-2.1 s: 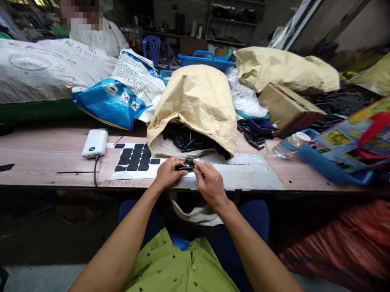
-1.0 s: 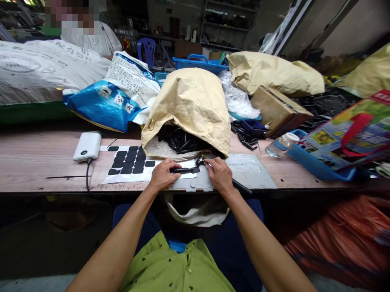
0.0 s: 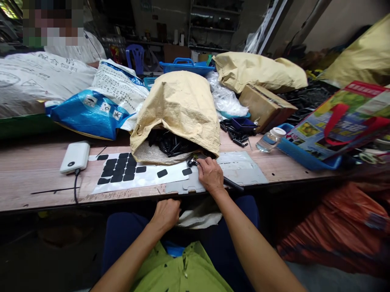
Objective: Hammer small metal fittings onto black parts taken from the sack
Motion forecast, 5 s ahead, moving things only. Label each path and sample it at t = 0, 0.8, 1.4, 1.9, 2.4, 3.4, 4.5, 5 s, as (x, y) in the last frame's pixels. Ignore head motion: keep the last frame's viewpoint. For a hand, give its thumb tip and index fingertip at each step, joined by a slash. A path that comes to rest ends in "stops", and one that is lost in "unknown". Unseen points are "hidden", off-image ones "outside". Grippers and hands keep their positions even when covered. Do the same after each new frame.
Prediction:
slim black plastic part: hidden hidden (168, 158) (173, 174) (174, 173) (173, 173) (188, 211) hidden
left hand: (179, 209)/(180, 207) (171, 158)/(170, 162) (169, 162)/(166, 159) (173, 177)/(173, 172) (173, 176)/(174, 171) (172, 177)/(174, 171) (186, 212)/(189, 206) (179, 206)/(184, 196)
right hand: (199, 166)/(198, 161) (199, 166)/(198, 161) (199, 166)/(198, 162) (199, 166)/(198, 162) (196, 164)/(193, 159) (191, 168)/(187, 162) (196, 166)/(194, 161) (196, 166)/(194, 162)

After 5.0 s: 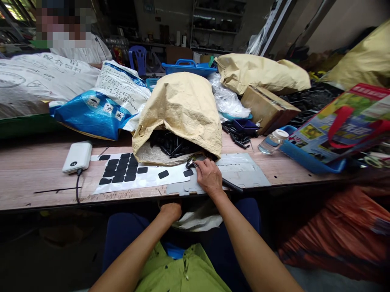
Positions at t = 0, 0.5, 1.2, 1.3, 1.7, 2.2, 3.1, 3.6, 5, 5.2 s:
small hammer with black handle: (191, 164) (191, 164) (192, 164) (191, 163) (192, 163) (191, 163) (181, 164) (190, 163) stops
slim black plastic part: hidden hidden hidden (160, 150) (169, 170) (172, 175) (173, 174) (173, 174) hidden hidden
left hand: (180, 208)/(185, 197) (169, 162)/(171, 160) (165, 149)/(158, 155) (165, 152)/(158, 154) (172, 172)/(172, 167) (175, 178)/(175, 172) (175, 178)/(175, 172) (173, 178)/(175, 172) (180, 209)/(182, 200) (186, 212)/(187, 211)
right hand: (198, 168)/(196, 163) (198, 168)/(196, 163) (198, 168)/(196, 163) (198, 168)/(196, 163) (198, 168)/(196, 163) (199, 167)/(196, 162) (187, 171)/(183, 165) (198, 166)/(194, 163) stops

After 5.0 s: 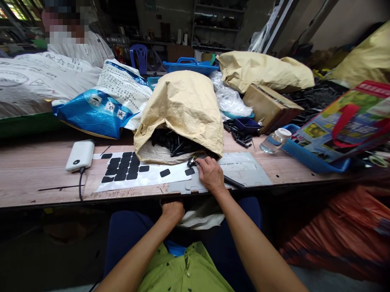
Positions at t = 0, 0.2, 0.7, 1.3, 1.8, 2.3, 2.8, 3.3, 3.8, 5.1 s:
small hammer with black handle: (193, 162) (192, 162) (192, 163) (192, 162) (191, 154) (174, 169) (184, 164) (191, 162) stops
left hand: (181, 207)/(183, 199) (187, 210)/(187, 209) (182, 149)/(177, 146) (175, 175)/(174, 171) (176, 175)/(175, 170) (176, 175)/(176, 170) (175, 175)/(175, 170) (174, 174)/(175, 170) (174, 173)/(175, 170) (184, 211)/(185, 209)
right hand: (199, 166)/(196, 161) (199, 166)/(196, 161) (199, 166)/(196, 161) (199, 166)/(196, 161) (196, 163)/(192, 157) (183, 173)/(178, 166) (191, 170)/(187, 164) (199, 166)/(196, 160) stops

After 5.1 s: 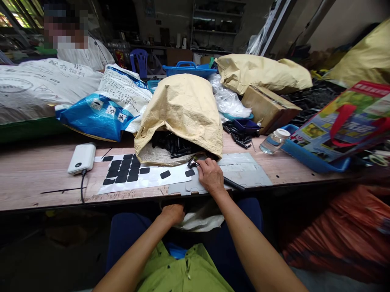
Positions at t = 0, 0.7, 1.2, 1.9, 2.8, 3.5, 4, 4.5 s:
small hammer with black handle: (193, 163) (192, 164) (192, 163) (182, 164) (186, 164) (191, 164) stops
slim black plastic part: hidden hidden (173, 173) (173, 175) (173, 174) (174, 176) (185, 189) hidden
left hand: (185, 213)/(186, 210) (178, 158)/(178, 156) (173, 175)/(173, 171) (175, 177)/(174, 172) (175, 178)/(174, 173) (173, 180)/(175, 173) (183, 191)/(185, 191) (181, 210)/(186, 205)
right hand: (199, 167)/(198, 163) (199, 167)/(197, 163) (199, 167)/(197, 163) (187, 169)/(183, 163) (192, 170)/(188, 164) (197, 168)/(195, 163) stops

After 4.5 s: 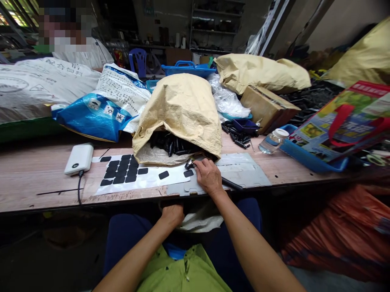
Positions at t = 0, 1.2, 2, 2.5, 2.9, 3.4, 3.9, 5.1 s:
small hammer with black handle: (190, 164) (190, 164) (190, 163) (178, 163) (180, 165) (189, 163) stops
slim black plastic part: hidden (166, 152) (175, 174) (174, 174) (174, 174) (174, 175) (173, 175) hidden
left hand: (180, 210)/(185, 205) (167, 156)/(165, 154) (175, 177)/(174, 173) (175, 177)/(175, 172) (174, 177)/(175, 172) (173, 178)/(174, 173) (171, 179)/(174, 173) unknown
right hand: (197, 167)/(195, 163) (197, 167)/(195, 163) (197, 166)/(194, 162) (184, 170)/(178, 165) (186, 172)/(182, 167) (196, 167)/(193, 163) (198, 167)/(195, 163) (198, 167)/(196, 163)

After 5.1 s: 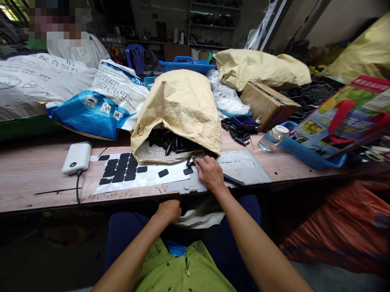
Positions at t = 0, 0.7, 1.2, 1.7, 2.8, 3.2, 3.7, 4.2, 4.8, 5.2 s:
slim black plastic part: hidden (167, 149) (173, 174) (174, 173) (175, 172) (174, 172) (191, 206) hidden hidden hidden
right hand: (198, 165)/(196, 161) (198, 165)/(196, 161) (198, 165)/(196, 161) (190, 166)/(186, 160) (198, 165)/(194, 160) (200, 166)/(198, 161) stops

